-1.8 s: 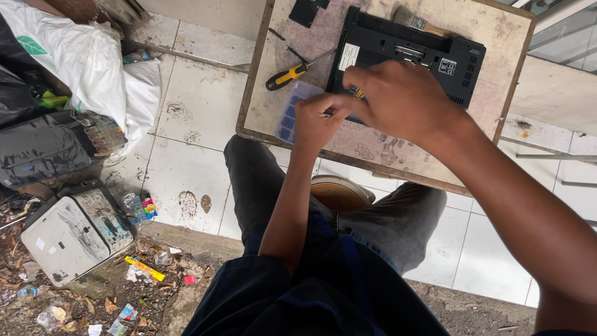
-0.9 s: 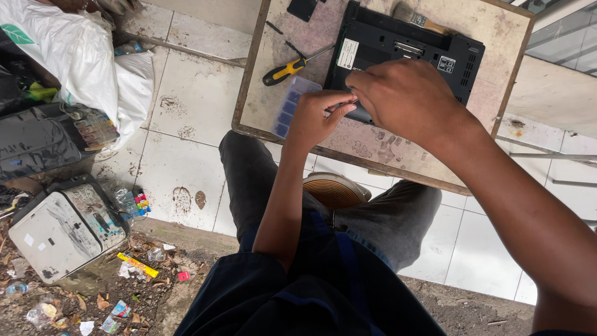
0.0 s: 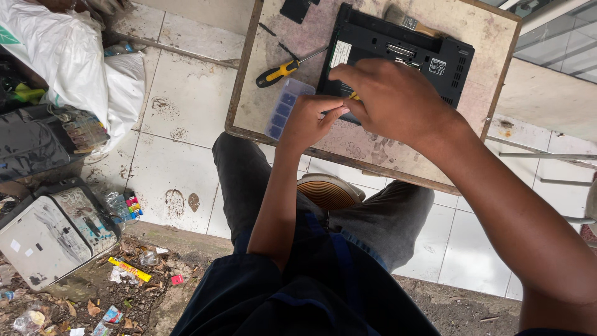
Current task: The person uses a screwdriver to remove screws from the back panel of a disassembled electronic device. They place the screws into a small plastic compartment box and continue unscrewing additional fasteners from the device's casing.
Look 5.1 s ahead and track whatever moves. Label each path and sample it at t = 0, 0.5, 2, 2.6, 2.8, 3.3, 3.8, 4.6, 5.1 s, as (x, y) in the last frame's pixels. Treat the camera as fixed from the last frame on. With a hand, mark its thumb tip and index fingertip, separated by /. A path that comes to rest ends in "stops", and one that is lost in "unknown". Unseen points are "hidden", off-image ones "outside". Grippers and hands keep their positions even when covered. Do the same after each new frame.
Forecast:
left hand: (348, 107)/(341, 115) (350, 109)/(323, 116) (350, 110)/(352, 100) (349, 107)/(346, 103) (354, 108)/(350, 100) (350, 108)/(350, 100) (348, 106)/(353, 99) (351, 108)/(351, 102) (352, 112)/(348, 110)
right hand: (347, 102)/(339, 81) (337, 100)/(347, 92) (353, 88)/(369, 90) (355, 94)/(351, 89) (353, 83)/(359, 82) (364, 101)/(354, 100) (346, 100)/(353, 87) (344, 91)/(356, 83) (358, 95)/(365, 109)

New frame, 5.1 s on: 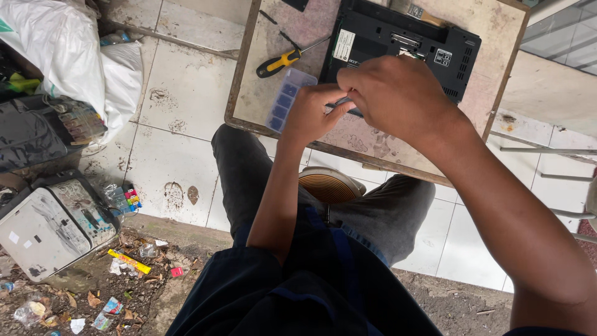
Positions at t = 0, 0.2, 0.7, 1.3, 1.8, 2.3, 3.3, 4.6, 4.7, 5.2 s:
black laptop: (400, 56) (400, 56) (400, 56) (400, 56) (400, 56) (400, 56) (399, 68) stops
long yellow-handled screwdriver: (353, 94) (354, 93) (353, 92) (352, 94) (358, 84) (358, 87) (310, 78) (308, 75) (308, 74) (315, 74)
left hand: (354, 103)/(350, 101) (352, 98)/(352, 98) (352, 99)/(350, 95) (352, 97)/(351, 92) (352, 100)/(356, 92) (351, 99)/(350, 90) (322, 111)/(329, 115) (334, 113)/(326, 115) stops
right hand: (361, 86)/(368, 100) (345, 83)/(355, 81) (358, 89)/(357, 85) (353, 80)/(348, 61) (353, 91)/(340, 69) (354, 94)/(344, 77) (376, 123)/(380, 109) (378, 124)/(389, 113) stops

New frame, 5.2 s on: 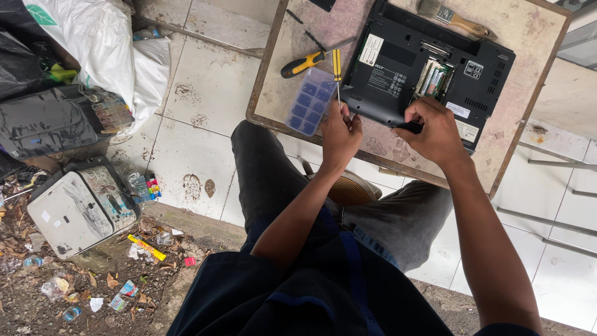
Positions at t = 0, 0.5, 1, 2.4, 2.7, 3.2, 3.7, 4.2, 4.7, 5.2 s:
black laptop: (427, 77) (431, 84) (433, 95) (437, 104) stops
long yellow-handled screwdriver: (338, 76) (356, 84) (340, 37) (378, 7) (402, 7) (385, 9) (380, 3) (389, 27) (405, 28) (394, 39)
left hand: (355, 118)/(348, 116) (368, 129)/(355, 130) (349, 71)/(353, 89) (387, 33)/(371, 51) (397, 35)/(377, 52) (387, 36)/(365, 54) (389, 29)/(366, 50) (395, 39)/(372, 65) (404, 38)/(377, 63) (391, 57)/(393, 59)
right hand: (397, 131)/(409, 122) (406, 141)/(417, 133) (413, 156)/(424, 148) (409, 160)/(428, 146) (407, 159)/(426, 145) (407, 160)/(426, 146) (407, 160)/(425, 145) (424, 148)/(439, 137) (401, 9)/(413, 20) (422, 36)/(406, 55)

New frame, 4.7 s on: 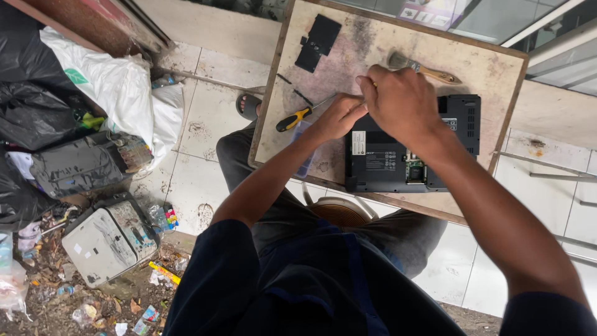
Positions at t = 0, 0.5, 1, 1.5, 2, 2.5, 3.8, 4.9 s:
long yellow-handled screwdriver: (368, 93) (359, 102) (360, 105) (367, 95) (366, 99) (368, 95) (384, 92) (378, 91)
left hand: (369, 99)/(351, 118) (361, 114)/(362, 114) (364, 116)/(362, 108) (366, 115)/(363, 111) (370, 115)/(361, 107) (370, 116)/(365, 105) (359, 115)/(363, 109) (359, 114)/(365, 108)
right hand: (360, 83)/(372, 89) (379, 103)/(367, 118) (378, 108)/(359, 104) (352, 95)/(361, 89) (361, 86)/(365, 90) (366, 102)/(359, 99) (383, 90)/(382, 88) (379, 92)/(376, 89)

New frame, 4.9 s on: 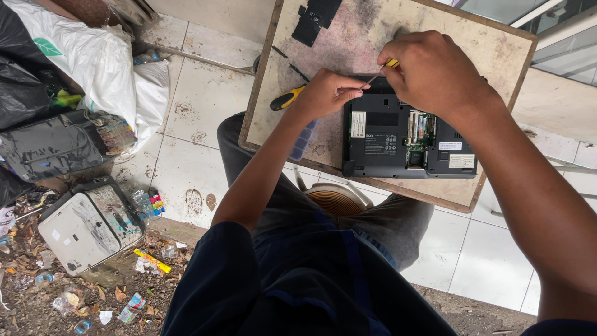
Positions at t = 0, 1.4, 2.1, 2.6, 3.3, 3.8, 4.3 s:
long yellow-handled screwdriver: (385, 67) (403, 52) (403, 75) (361, 120) (373, 95) (378, 102) (363, 125)
clear plastic compartment box: (302, 139) (302, 139) (302, 139) (294, 129) (294, 122) (300, 120) (305, 133)
left hand: (362, 94)/(369, 88) (340, 95)/(343, 83) (289, 96)/(288, 89) (283, 137)/(282, 131) (319, 128)/(319, 126) (322, 123)/(323, 119) (316, 163)/(304, 136)
right hand: (388, 67)/(384, 64) (406, 44)/(400, 45) (411, 40)/(404, 42) (313, 126)/(299, 120) (302, 114)/(300, 110) (305, 114)/(303, 109) (321, 139)/(307, 105)

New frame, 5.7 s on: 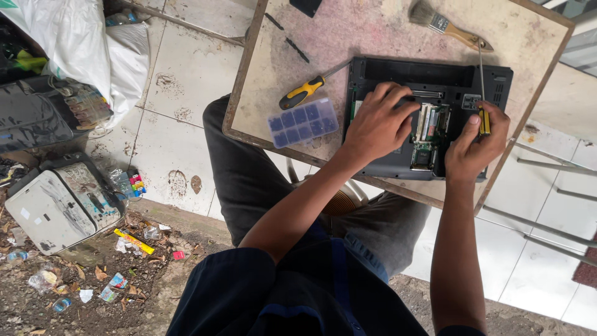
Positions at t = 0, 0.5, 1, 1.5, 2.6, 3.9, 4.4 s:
black laptop: (426, 119) (425, 118) (426, 119) (431, 123) (425, 127) (420, 130) (420, 130)
long yellow-handled screwdriver: (483, 105) (483, 105) (506, 113) (507, 133) (478, 84) (432, 11) (428, 7)
left hand: (408, 118)/(415, 108) (406, 115)/(411, 110) (401, 111)/(411, 105) (413, 116)/(422, 104) (409, 112)/(414, 110) (402, 34)/(392, 48) (406, 36)/(410, 38)
right hand: (480, 118)/(482, 105) (480, 115)/(483, 104) (520, 123)/(511, 113) (525, 149)/(516, 139) (503, 79)/(492, 80) (423, 11)/(429, 15) (421, 2)/outside

